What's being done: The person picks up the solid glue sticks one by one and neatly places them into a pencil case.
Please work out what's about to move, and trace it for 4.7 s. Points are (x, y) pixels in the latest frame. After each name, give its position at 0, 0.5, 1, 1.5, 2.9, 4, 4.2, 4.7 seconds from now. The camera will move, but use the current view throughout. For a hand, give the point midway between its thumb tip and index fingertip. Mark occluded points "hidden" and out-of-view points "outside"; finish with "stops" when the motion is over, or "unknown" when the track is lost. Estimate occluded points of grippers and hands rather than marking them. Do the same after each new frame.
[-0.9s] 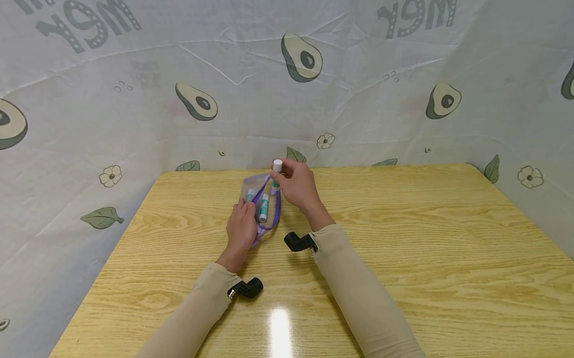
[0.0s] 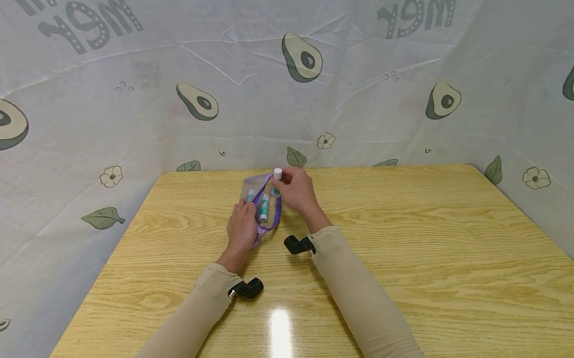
green glue stick with white cap: (276, 183) (275, 191) (275, 196) (274, 197) (267, 206) stops
right hand: (278, 178) (276, 188) (276, 193) (277, 193) (278, 198) (279, 174) (279, 169) (286, 158)

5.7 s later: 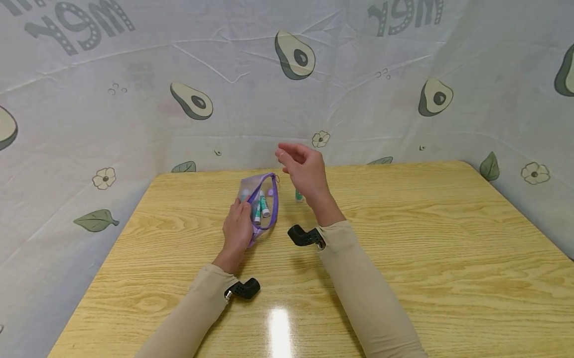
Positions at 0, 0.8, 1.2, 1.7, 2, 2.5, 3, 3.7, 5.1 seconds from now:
right hand: (283, 149) (290, 151) (296, 150) (308, 145) (310, 144) (309, 149) (303, 164) (298, 179) (300, 179)

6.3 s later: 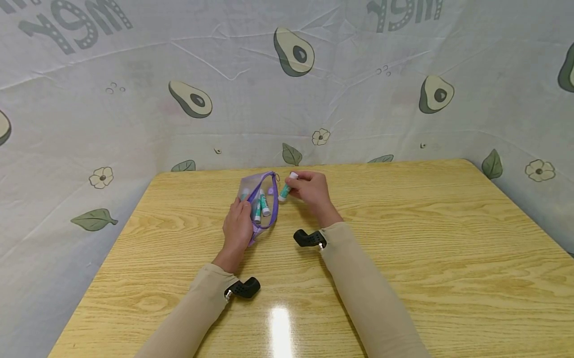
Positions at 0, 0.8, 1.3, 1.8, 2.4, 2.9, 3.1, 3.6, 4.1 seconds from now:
green glue stick with white cap: (288, 187) (282, 190) (277, 192) (273, 193) (271, 195) (268, 199) (267, 201) (261, 206) (261, 207)
right hand: (294, 177) (289, 181) (284, 183) (281, 184) (278, 187) (276, 191) stops

